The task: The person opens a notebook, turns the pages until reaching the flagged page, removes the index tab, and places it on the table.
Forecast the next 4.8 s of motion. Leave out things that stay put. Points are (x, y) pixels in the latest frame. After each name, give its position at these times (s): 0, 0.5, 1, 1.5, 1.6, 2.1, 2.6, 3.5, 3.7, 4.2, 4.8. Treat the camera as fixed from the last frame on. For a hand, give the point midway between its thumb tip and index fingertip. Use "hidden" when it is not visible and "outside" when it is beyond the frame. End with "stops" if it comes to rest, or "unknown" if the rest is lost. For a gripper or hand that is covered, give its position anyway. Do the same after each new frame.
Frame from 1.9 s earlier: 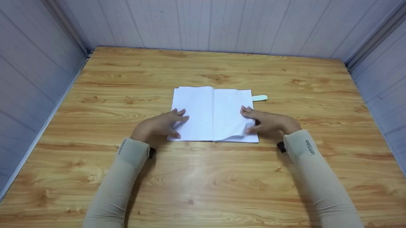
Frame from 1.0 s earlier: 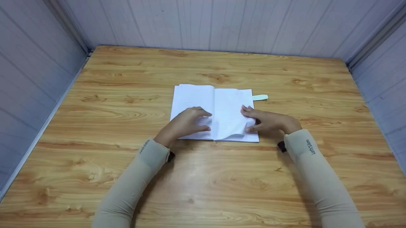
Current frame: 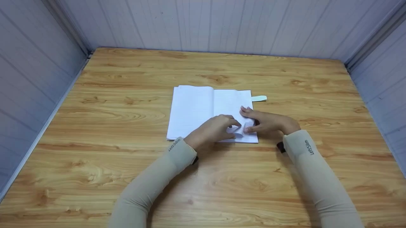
left hand: (237, 130) (235, 128) (233, 125) (231, 115) (229, 113) (220, 102) (214, 102) (198, 112) (196, 119) (189, 127) (188, 127)
right hand: (241, 119) (240, 119) (248, 115) (250, 108) (250, 108) (247, 112) (245, 114) (243, 116) (242, 117) (242, 122) unknown

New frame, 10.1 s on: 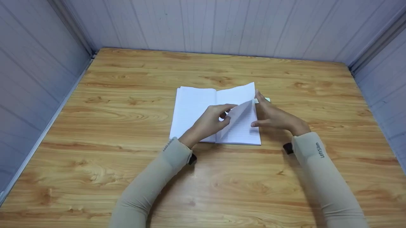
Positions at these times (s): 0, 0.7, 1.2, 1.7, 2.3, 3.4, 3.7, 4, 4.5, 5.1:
left hand: (232, 111) (215, 100) (209, 101) (202, 105) (194, 120) (185, 126) stops
right hand: (251, 106) (247, 114) (247, 117) (246, 118) (245, 121) unknown

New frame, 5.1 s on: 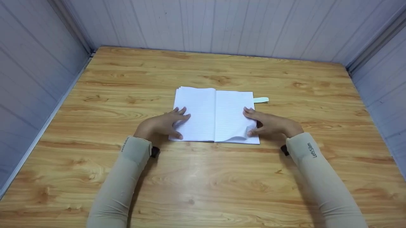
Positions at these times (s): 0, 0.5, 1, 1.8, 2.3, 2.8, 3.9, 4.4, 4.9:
left hand: (184, 125) (191, 116) (215, 121) (240, 132) (242, 133) (239, 127) (230, 110) (223, 104) (214, 99)

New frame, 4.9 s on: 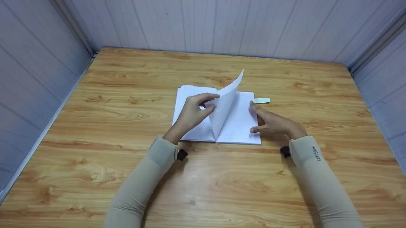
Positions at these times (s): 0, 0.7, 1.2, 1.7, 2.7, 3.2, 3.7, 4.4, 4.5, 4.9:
left hand: (215, 100) (210, 100) (206, 107) (198, 118) unknown

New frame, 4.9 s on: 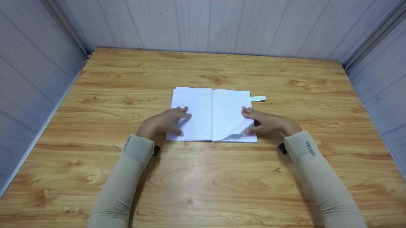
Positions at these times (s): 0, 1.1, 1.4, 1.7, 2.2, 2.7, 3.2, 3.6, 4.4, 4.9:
left hand: (185, 124) (216, 125) (227, 128) (233, 130) (236, 130) (234, 127) (234, 117) (226, 109) (206, 101) (200, 103)

